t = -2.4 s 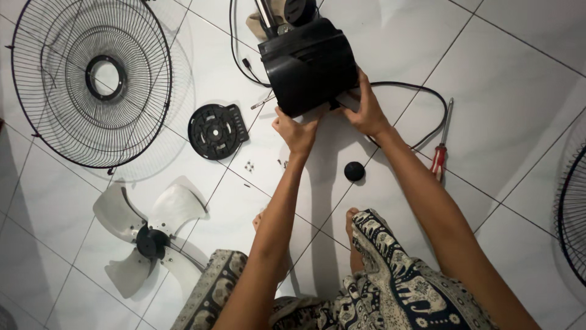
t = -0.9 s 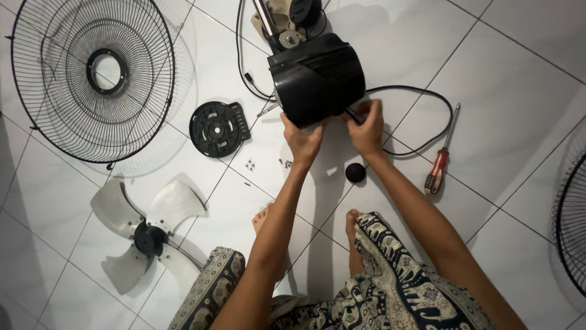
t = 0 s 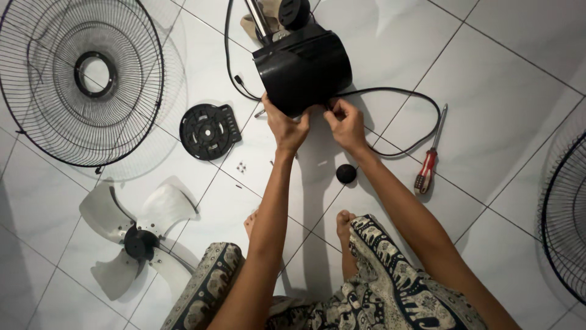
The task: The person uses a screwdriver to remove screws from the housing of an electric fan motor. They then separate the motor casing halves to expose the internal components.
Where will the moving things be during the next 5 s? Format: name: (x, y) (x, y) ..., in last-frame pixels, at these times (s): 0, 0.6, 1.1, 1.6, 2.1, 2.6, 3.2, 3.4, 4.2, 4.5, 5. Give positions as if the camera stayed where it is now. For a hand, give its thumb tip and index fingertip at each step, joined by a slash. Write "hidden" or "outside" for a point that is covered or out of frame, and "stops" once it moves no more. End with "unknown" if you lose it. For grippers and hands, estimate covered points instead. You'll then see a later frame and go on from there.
left hand: (310, 107)/(271, 86) (312, 109)/(283, 91) (314, 109)/(282, 90) (316, 110)/(285, 90) (317, 110)/(286, 89) (316, 113)/(288, 90) (317, 109)/(289, 93) (319, 107)/(291, 96) (317, 110)/(289, 98) (316, 111)/(287, 97) (296, 129)/(275, 131)
right hand: (326, 111)/(336, 117) (328, 120)/(336, 121) (341, 111)/(329, 120) (331, 110)/(327, 120) (339, 110)/(333, 116) (342, 109)/(327, 115) (344, 112)/(331, 120) (339, 112)/(335, 117) (338, 118)/(334, 127) (334, 120)/(331, 130) (407, 167)/(432, 170)

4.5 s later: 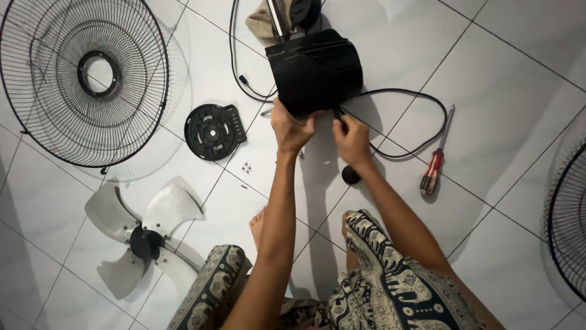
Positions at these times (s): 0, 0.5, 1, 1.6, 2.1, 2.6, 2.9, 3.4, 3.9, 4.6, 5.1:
red-handled screwdriver: (438, 156) (430, 152) (369, 173) (357, 169) (345, 158) (342, 158) (342, 157) stops
left hand: (319, 110)/(290, 97) (299, 128)/(278, 131) (327, 111)/(337, 114) (329, 108)/(337, 112) (329, 109)/(338, 114) (329, 109)/(338, 114) (332, 109)/(337, 111) stops
right hand: (337, 119)/(334, 129) (410, 166)/(435, 169) (373, 189)/(378, 185) (360, 185)/(367, 181) (343, 173)/(354, 170) (342, 170)/(342, 173) (341, 166)/(340, 169) (340, 164)/(348, 166) (349, 158)/(337, 169) (359, 168)/(348, 173) (340, 170)/(347, 170)

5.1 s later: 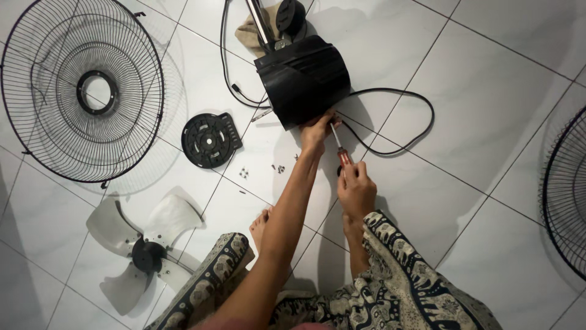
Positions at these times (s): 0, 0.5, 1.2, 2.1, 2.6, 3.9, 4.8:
right hand: (341, 172)/(348, 171) (354, 170)/(339, 176) (333, 175)/(343, 173) (343, 165)/(336, 176) (338, 166)/(342, 169) (346, 172)/(356, 172) (356, 161)/(347, 172)

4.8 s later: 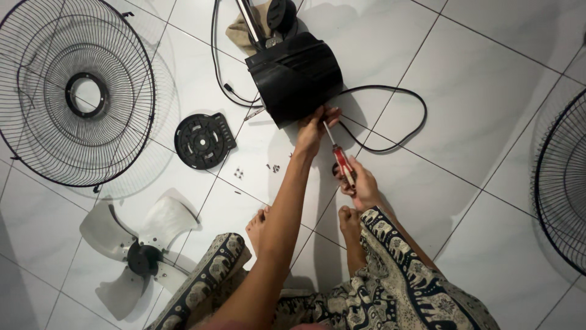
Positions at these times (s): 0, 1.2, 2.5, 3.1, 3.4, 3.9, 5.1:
left hand: (320, 107)/(328, 107) (318, 107)/(327, 111) (323, 114)/(321, 119) (319, 117)/(325, 116) (318, 115)/(327, 116) (323, 116)/(320, 113) (318, 115)/(329, 117)
right hand: (351, 158)/(342, 170) (345, 161)/(349, 163) (335, 168)/(349, 163) (333, 171)/(352, 163) (339, 162)/(335, 168) (334, 172)/(349, 169) (334, 170)/(352, 165)

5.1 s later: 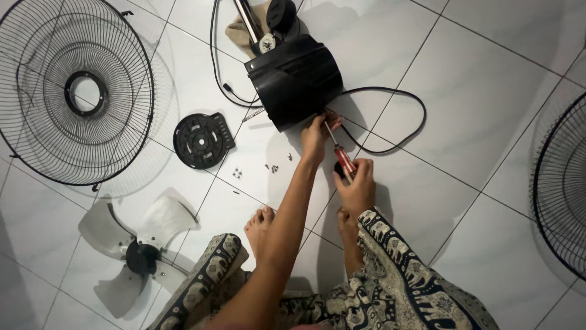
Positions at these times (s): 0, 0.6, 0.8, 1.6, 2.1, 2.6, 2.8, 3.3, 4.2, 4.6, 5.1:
black fan motor housing: (295, 82) (295, 82) (295, 82) (295, 82) (295, 82) (295, 82) (295, 82) (295, 82) (300, 71) (281, 82) (301, 82)
red-handled screwdriver: (340, 151) (341, 153) (342, 153) (343, 155) (344, 168) (394, 160) (396, 155) (401, 142) stops
left hand: (321, 114)/(331, 116) (321, 118)/(331, 117) (325, 115)/(327, 114) (330, 117)/(332, 117) (322, 114)/(331, 114) (327, 122)/(325, 131) (329, 132)/(323, 135) (241, 174)/(248, 174) (284, 102)/(281, 107) (296, 107)/(289, 105) (309, 121)/(308, 114)
right hand: (336, 169)/(353, 165) (345, 160)/(343, 166) (338, 167)/(350, 162) (339, 166)/(350, 165) (356, 175)/(344, 186) (390, 169)/(400, 172) (389, 164)/(404, 165) (397, 144)/(404, 143) (297, 108)/(330, 59) (303, 107)/(336, 64) (359, 79)/(359, 83)

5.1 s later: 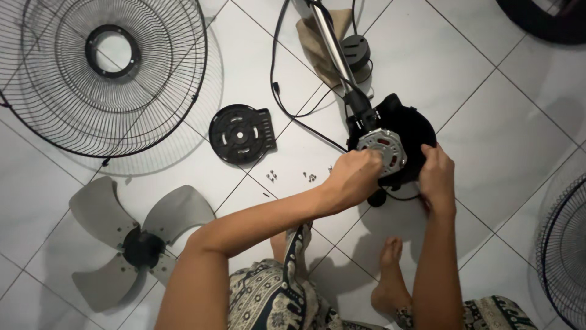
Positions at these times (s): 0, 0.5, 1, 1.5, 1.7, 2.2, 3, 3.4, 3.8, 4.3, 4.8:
black fan motor housing: (392, 145) (384, 154) (375, 150) (386, 140) (390, 142) (407, 136) (389, 147) (379, 148) stops
small black oscillation knob: hidden hidden hidden (363, 183) (360, 181) (374, 174) (374, 196) hidden hidden hidden hidden
left hand: (369, 174)/(370, 167) (355, 172)/(348, 174) (349, 160)/(343, 163) (382, 140)/(373, 139) (412, 122)/(399, 125) (460, 116)/(451, 109) (432, 137)/(423, 132) (440, 143)/(431, 134) stops
right hand: (432, 146)/(424, 143) (411, 163)/(427, 131) (394, 170)/(410, 132) (390, 179)/(381, 181) (374, 183)/(369, 180) (379, 178)/(378, 177) (381, 187)/(373, 192) (375, 198)/(378, 191) (374, 198)/(379, 185) (378, 193)/(376, 190) (381, 197)/(381, 190)

